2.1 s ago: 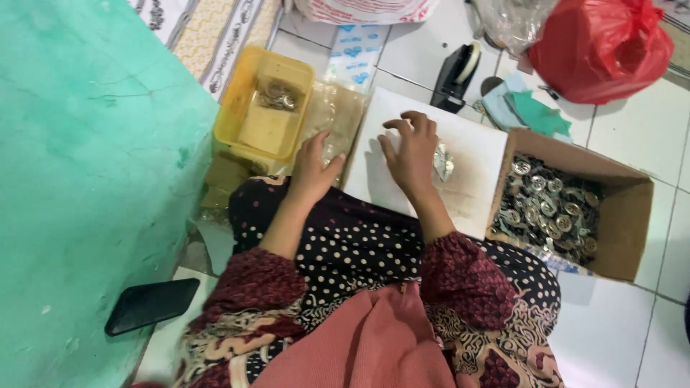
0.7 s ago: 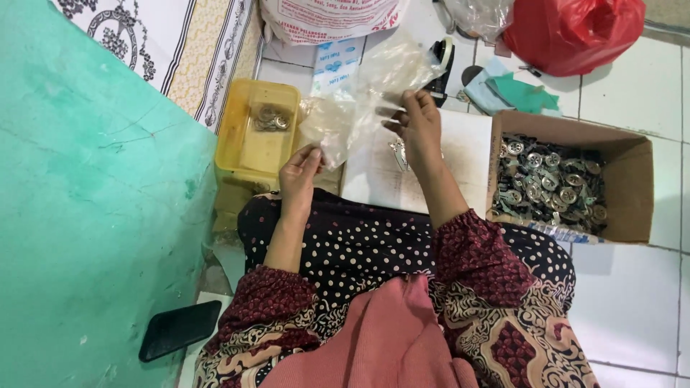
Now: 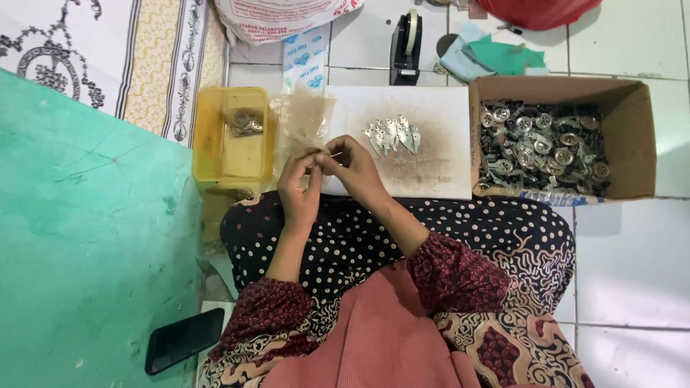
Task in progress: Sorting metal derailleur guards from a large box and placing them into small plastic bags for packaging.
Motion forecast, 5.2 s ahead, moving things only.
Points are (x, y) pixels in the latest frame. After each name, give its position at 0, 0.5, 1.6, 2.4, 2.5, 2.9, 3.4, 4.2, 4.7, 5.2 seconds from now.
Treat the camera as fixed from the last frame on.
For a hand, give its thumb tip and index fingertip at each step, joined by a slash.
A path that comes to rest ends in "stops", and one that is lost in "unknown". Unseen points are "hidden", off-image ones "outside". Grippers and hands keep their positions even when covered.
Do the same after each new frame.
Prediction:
small clear plastic bag: (303, 124) (324, 143) (345, 150) (356, 147) (365, 147) (378, 167) (377, 150) (377, 149) (375, 154) (378, 159)
flat silver metal pieces: hidden hidden (390, 143) (433, 122) (443, 103) (389, 145) (370, 155) (370, 152) hidden hidden
flat silver metal pieces: hidden hidden hidden hidden hidden hidden hidden (417, 123) (369, 152) hidden
left hand: (318, 160)/(323, 153) (351, 162)/(331, 143) (334, 153)/(332, 151) (343, 136)/(338, 129) (353, 134)/(348, 129) (369, 142)/(370, 135) (355, 141)/(356, 139) (357, 139)/(357, 136) (356, 137)/(356, 135) (362, 143)/(361, 139)
right hand: (315, 159)/(325, 150) (345, 147)/(341, 150) (382, 146)/(385, 142) (428, 132)/(431, 115) (439, 111)/(449, 90) (389, 152)/(387, 134) (415, 137)/(415, 121) (414, 128)/(414, 119) (382, 135)/(377, 122) (383, 147)/(387, 126)

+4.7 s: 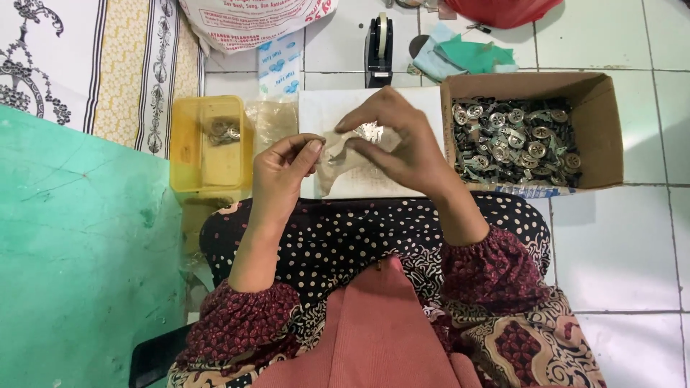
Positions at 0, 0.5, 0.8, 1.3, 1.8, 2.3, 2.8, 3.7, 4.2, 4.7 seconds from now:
flat silver metal pieces: hidden hidden (370, 142) (394, 112) (347, 144) hidden hidden hidden hidden hidden
flat silver metal pieces: hidden hidden hidden hidden hidden hidden hidden (375, 142) (391, 108) (343, 160)
left hand: (319, 144)/(321, 142) (325, 149)/(325, 145) (318, 146)/(319, 144) (327, 143)/(327, 139) (336, 140)/(338, 137) (316, 136)/(310, 122) (328, 154)/(323, 158) (343, 170)/(336, 169) (343, 163)/(340, 165) (340, 164)/(335, 166)
right hand: (342, 141)/(334, 129) (356, 151)/(359, 130) (374, 150)/(370, 140) (392, 117)/(397, 108) (346, 145)/(345, 135) (356, 164)/(359, 154) (350, 167)/(360, 162) (374, 159)/(375, 145) (386, 118)/(389, 109) (340, 149)/(338, 139)

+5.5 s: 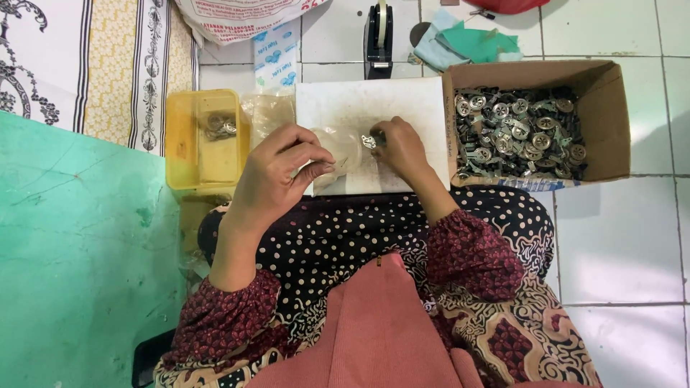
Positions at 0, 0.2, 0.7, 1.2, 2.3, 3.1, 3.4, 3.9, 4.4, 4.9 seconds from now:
small clear plastic bag: (339, 156) (342, 156) (345, 157) (348, 156) (336, 172) (341, 156) (340, 157) (344, 158) (339, 157) (336, 167)
flat silver metal pieces: (372, 140) (374, 141) (376, 142) (380, 140) (332, 140) hidden hidden hidden hidden hidden
flat silver metal pieces: hidden hidden hidden hidden hidden (377, 140) (375, 140) (369, 138) (373, 130) (335, 153)
right hand: (375, 153)/(374, 133) (378, 152)/(379, 138) (382, 152)/(384, 137) (384, 148)/(382, 137) (330, 140)/(331, 137) (393, 152)/(393, 141) (390, 147)/(394, 142) (372, 147)/(375, 137) (372, 143)/(370, 131) (324, 162)/(326, 139)

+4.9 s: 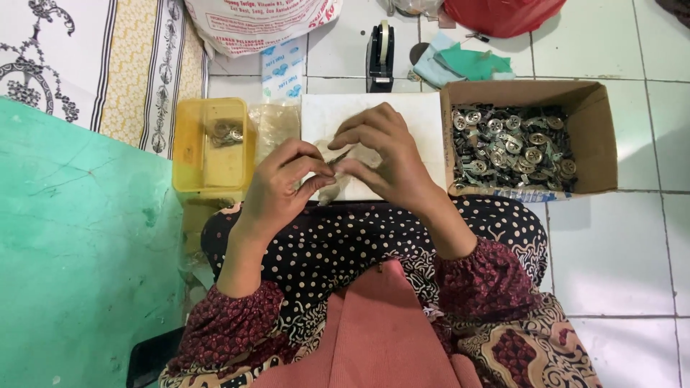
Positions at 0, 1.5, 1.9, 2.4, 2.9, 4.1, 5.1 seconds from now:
small clear plastic bag: (340, 172) (380, 137) (379, 140) (380, 124) (377, 140) (376, 137) (378, 160)
left hand: (335, 172)/(330, 170) (335, 171)/(333, 156) (360, 186)/(360, 169) (388, 197)/(380, 171) (382, 203)/(388, 162) (385, 203)/(389, 162) (369, 137)/(365, 126)
right hand: (328, 167)/(331, 146) (348, 212)/(346, 166) (393, 154)/(409, 122) (364, 178)/(353, 143) (382, 83)/(387, 67) (380, 118)/(390, 86) (382, 143)/(384, 142)

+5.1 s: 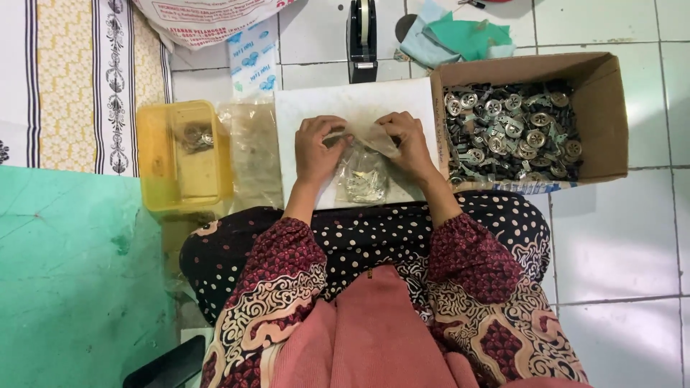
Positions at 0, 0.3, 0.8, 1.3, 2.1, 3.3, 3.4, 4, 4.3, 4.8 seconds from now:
left hand: (353, 138)/(347, 126) (345, 129)/(341, 126) (337, 135)/(344, 138) (352, 151)/(346, 124) (347, 157)/(345, 138) (346, 159)/(344, 152) (343, 159)/(343, 153) (353, 185)/(356, 169) stops
right hand: (367, 146)/(369, 145) (376, 133)/(380, 136) (386, 132)/(372, 138) (372, 144)/(376, 133) (374, 158)/(377, 139) (369, 155)/(370, 146) (368, 157)/(370, 148) (378, 172)/(371, 167) (403, 120)/(396, 107) (367, 57)/(373, 57)

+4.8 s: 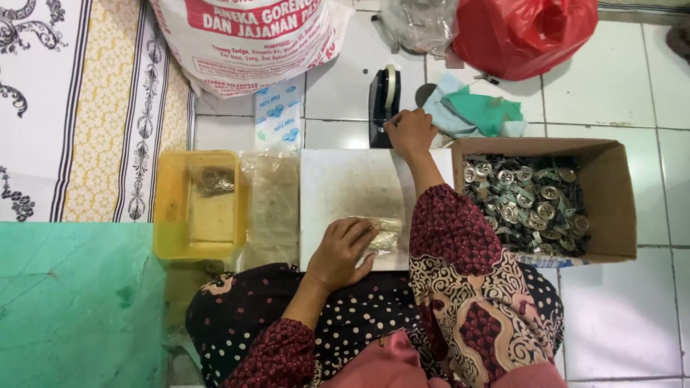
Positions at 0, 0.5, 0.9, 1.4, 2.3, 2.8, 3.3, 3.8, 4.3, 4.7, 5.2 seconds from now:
small clear plastic bag: (381, 235) (381, 237) (382, 239) (390, 245) (383, 238) (379, 238) (371, 248) (330, 231) (200, 211) (213, 199) hidden
strip of clear tape: hidden (388, 131) (388, 132) (385, 229) hidden hidden hidden hidden hidden hidden hidden
left hand: (376, 255)/(376, 233) (373, 257)/(375, 235) (373, 258)/(376, 236) (373, 259)/(375, 237) (373, 256)/(376, 237) (375, 258)/(375, 238) (366, 246)/(340, 209) (323, 239)/(301, 205) (190, 216)/(171, 200) (213, 211)/(197, 195) (277, 202)/(259, 173)
right hand: (390, 124)/(396, 125) (395, 136)/(412, 120) (395, 139)/(396, 127) (395, 230)/(395, 226) (383, 236)/(394, 220) (383, 226)/(390, 214) (387, 238)/(391, 232) (340, 244)/(348, 218) (212, 231)/(224, 196) (250, 236)/(242, 215) (387, 256)/(383, 241)

